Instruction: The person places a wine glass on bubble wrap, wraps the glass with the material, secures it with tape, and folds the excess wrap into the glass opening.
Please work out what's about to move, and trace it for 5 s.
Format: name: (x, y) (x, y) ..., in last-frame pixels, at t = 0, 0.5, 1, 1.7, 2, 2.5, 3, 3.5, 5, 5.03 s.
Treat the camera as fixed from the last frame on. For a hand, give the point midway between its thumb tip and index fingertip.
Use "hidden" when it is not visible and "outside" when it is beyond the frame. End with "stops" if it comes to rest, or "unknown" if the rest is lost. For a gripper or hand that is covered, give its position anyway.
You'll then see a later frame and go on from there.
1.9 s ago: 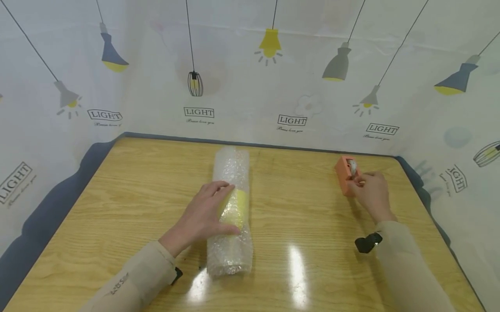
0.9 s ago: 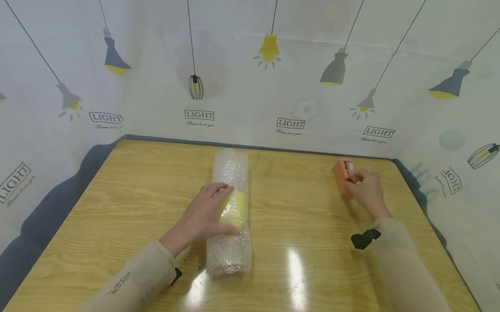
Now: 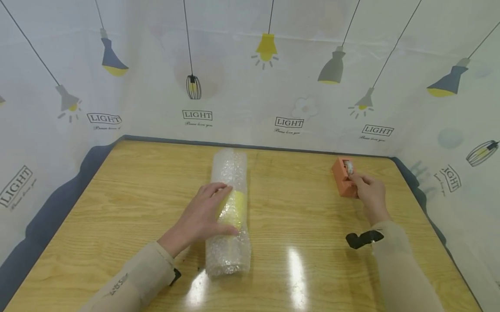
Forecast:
strip of clear tape: hidden hidden hidden (353, 181) (353, 182) (357, 188) (357, 191) stops
right hand: (347, 173) (348, 174) (349, 175) (357, 181) (362, 187) (359, 188) (354, 195) stops

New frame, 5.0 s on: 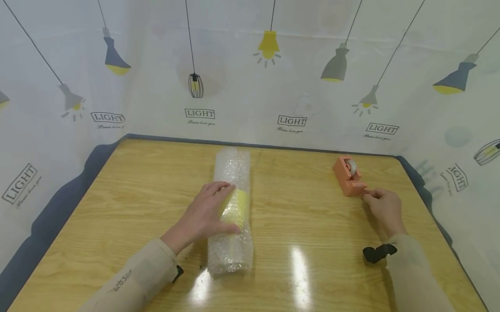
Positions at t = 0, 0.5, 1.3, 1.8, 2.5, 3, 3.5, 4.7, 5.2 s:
strip of clear tape: (362, 191) (362, 192) (357, 193) (339, 196) (315, 196) (294, 199) (274, 206) (238, 208) (237, 207)
right hand: (359, 196) (360, 199) (349, 196) (334, 193) (312, 193) (293, 197) (273, 204) (242, 209) (243, 208)

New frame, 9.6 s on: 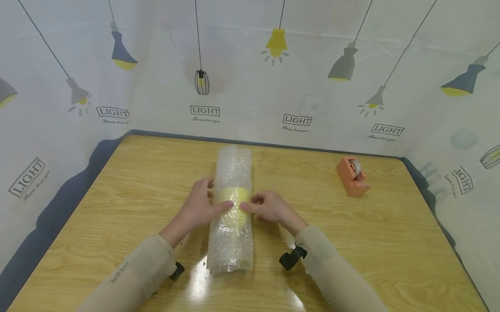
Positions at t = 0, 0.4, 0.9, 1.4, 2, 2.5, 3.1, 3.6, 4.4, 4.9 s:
yellow wine glass in bubble wrap: (232, 207) (232, 207) (232, 207) (240, 195) (249, 183) (255, 175) (263, 173) (263, 174) (262, 178) (262, 178)
left hand: (225, 188) (226, 196) (228, 196) (235, 185) (243, 172) (247, 167) (255, 170) (254, 173) (253, 177) (255, 165)
right hand: (246, 203) (245, 203) (246, 202) (252, 190) (260, 178) (267, 170) (273, 170) (270, 166) stops

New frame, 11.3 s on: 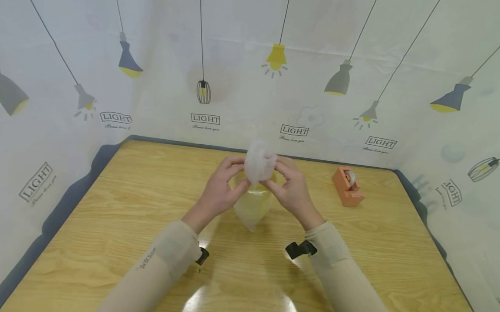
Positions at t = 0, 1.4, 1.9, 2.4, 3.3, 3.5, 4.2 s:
left hand: (252, 173) (252, 185) (252, 184) (252, 186) (250, 183) (251, 185) (252, 187)

